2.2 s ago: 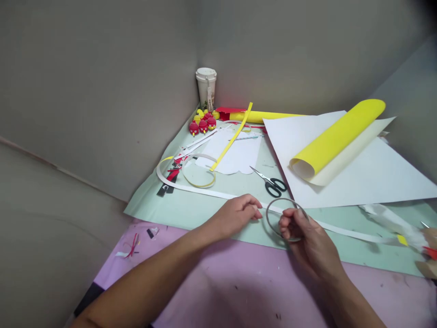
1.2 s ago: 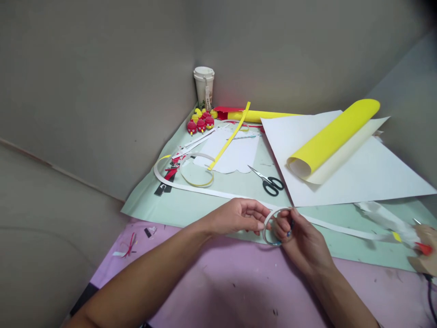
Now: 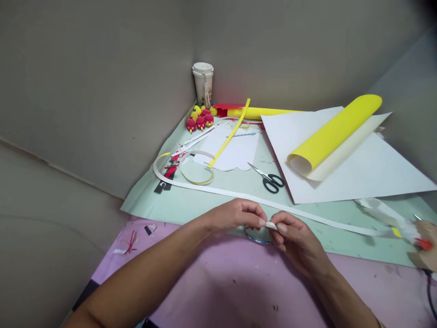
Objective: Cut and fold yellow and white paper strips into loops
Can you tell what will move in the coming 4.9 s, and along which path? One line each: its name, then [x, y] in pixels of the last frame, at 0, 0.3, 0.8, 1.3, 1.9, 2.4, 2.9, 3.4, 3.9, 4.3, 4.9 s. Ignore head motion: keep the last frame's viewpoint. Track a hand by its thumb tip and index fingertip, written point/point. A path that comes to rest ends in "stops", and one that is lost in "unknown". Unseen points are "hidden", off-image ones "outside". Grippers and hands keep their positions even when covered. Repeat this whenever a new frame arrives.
thin roll of double-sided tape: [262, 233] [264, 235] [264, 235] [264, 236] [269, 237] [273, 233] [277, 235] [283, 217] [279, 215] [276, 219] [273, 217]
long yellow and white paper strip: [265, 201] [265, 201] [265, 201] [265, 201] [265, 201] [265, 201] [265, 201] [265, 201] [265, 201] [257, 191] [253, 190]
left hand: [268, 225]/[266, 225] [267, 222]/[264, 223] [267, 216]/[262, 220] [270, 230]/[261, 224] [266, 230]/[260, 224] [269, 232]/[266, 222] [264, 214]/[258, 219] [239, 194]/[235, 200] [230, 193]/[228, 199] [228, 191]/[226, 197] [227, 191]/[226, 197]
right hand: [277, 225]/[272, 226] [275, 222]/[272, 223] [275, 219]/[272, 221] [274, 219]/[270, 221] [274, 227]/[271, 224] [270, 235]/[269, 228] [269, 232]/[268, 223] [275, 219]/[265, 212] [271, 210]/[258, 204] [267, 205]/[253, 202] [264, 203]/[252, 201]

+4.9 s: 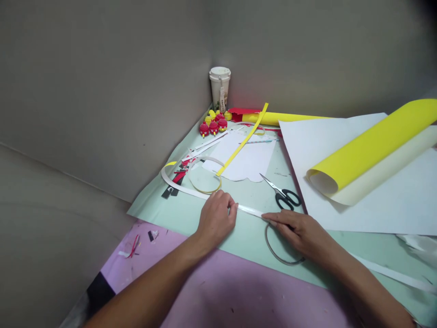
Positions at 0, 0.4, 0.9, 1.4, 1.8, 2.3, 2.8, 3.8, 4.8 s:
long yellow and white paper strip: [261, 214] [261, 216] [260, 217] [260, 219] [260, 220] [262, 222] [264, 223] [267, 225] [267, 225]
left hand: [234, 204]/[232, 210] [234, 204]/[232, 210] [234, 205]/[232, 211] [234, 205]/[233, 210] [235, 205]/[233, 210] [236, 208]/[243, 210] [244, 219]/[248, 214] [245, 227]/[252, 212] [246, 228]/[255, 212]

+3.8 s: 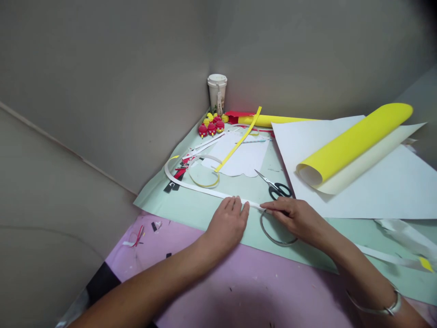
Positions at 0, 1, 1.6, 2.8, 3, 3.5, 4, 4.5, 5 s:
thin roll of double-sided tape: [279, 227] [281, 229] [281, 230] [282, 230] [282, 230] [279, 232] [277, 229] [273, 223] [261, 218]
long yellow and white paper strip: [258, 206] [259, 207] [259, 206] [261, 205] [261, 206] [260, 206] [260, 205] [259, 207] [267, 211]
left hand: [241, 216]/[247, 203] [242, 217]/[250, 203] [243, 217]/[252, 203] [244, 218]/[258, 205] [244, 218]/[257, 205] [246, 219]/[259, 205] [244, 219]/[253, 205] [265, 215]/[267, 207] [262, 209]/[267, 209]
right hand: [273, 211]/[259, 208] [272, 213]/[260, 211] [272, 215]/[260, 211] [273, 213]/[261, 209] [274, 213]/[262, 209] [275, 214]/[264, 212] [274, 212]/[266, 199] [270, 203]/[264, 195] [277, 194]/[275, 185]

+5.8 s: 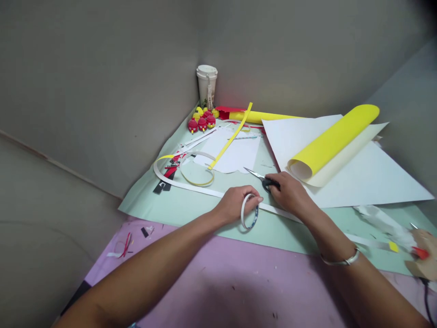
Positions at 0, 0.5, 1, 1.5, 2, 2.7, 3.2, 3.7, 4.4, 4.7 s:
thin roll of double-sided tape: [250, 211] [250, 211] [245, 200] [243, 202] [242, 202] [235, 197] [237, 199] [236, 204] [242, 256] [241, 251]
black-handled scissors: [265, 181] [295, 224] [272, 240] [264, 234] [262, 232] [267, 257] stops
long yellow and white paper strip: [264, 207] [265, 207] [263, 200] [264, 201] [263, 201] [256, 203] [258, 202] [254, 205] stops
left hand: [262, 200]/[260, 202] [262, 198]/[259, 202] [259, 189]/[256, 194] [258, 191]/[254, 195] [257, 191]/[254, 196] [253, 182]/[250, 193] [254, 184]/[250, 195] [258, 191]/[252, 201] [251, 228]/[251, 207] [243, 224]/[242, 204]
right hand: [272, 185]/[265, 179] [305, 231]/[289, 213] [283, 249]/[263, 240] [274, 242]/[259, 232] [271, 241]/[261, 233] [283, 277]/[270, 259] [260, 223]/[253, 207] [255, 224]/[250, 210] [257, 222]/[253, 206] [259, 221]/[257, 208]

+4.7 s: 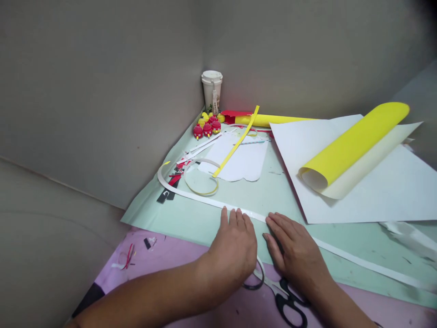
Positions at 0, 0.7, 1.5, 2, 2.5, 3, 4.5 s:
thin roll of double-sided tape: [247, 270] [248, 271] [243, 255] [240, 253] [235, 247] [240, 259] [238, 256]
left hand: [250, 239]/[249, 216] [251, 239]/[249, 215] [240, 225]/[244, 203] [239, 223]/[243, 201] [236, 222]/[242, 196] [250, 231]/[254, 209] [245, 231]/[249, 205]

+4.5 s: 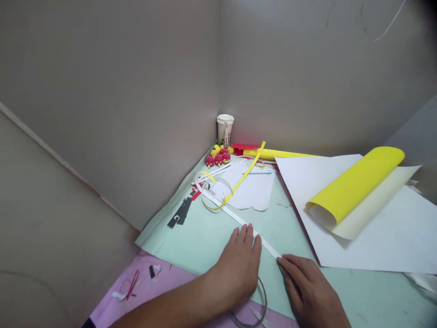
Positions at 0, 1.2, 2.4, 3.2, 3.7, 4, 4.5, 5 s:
thin roll of double-sided tape: [247, 301] [263, 267] [340, 257] stops
long yellow and white paper strip: [268, 247] [271, 251] [278, 249] [273, 251] [279, 251] [282, 205] [320, 88] [350, 31]
curled yellow and white paper strip: [217, 194] [217, 194] [217, 194] [225, 199] [226, 239] [220, 251] [226, 241] [224, 240]
left hand: [255, 266]/[259, 237] [256, 251]/[267, 247] [253, 228]/[253, 213] [236, 209]/[237, 210] [263, 243]/[270, 242] [276, 264]/[286, 261] [261, 252]/[264, 254] [260, 248]/[262, 250]
right hand: [285, 274]/[278, 261] [284, 288]/[279, 267] [305, 269]/[304, 270] [305, 276]/[302, 275] [291, 260]/[294, 271] [289, 214]/[289, 218] [316, 101]/[318, 102] [326, 73]/[331, 63]

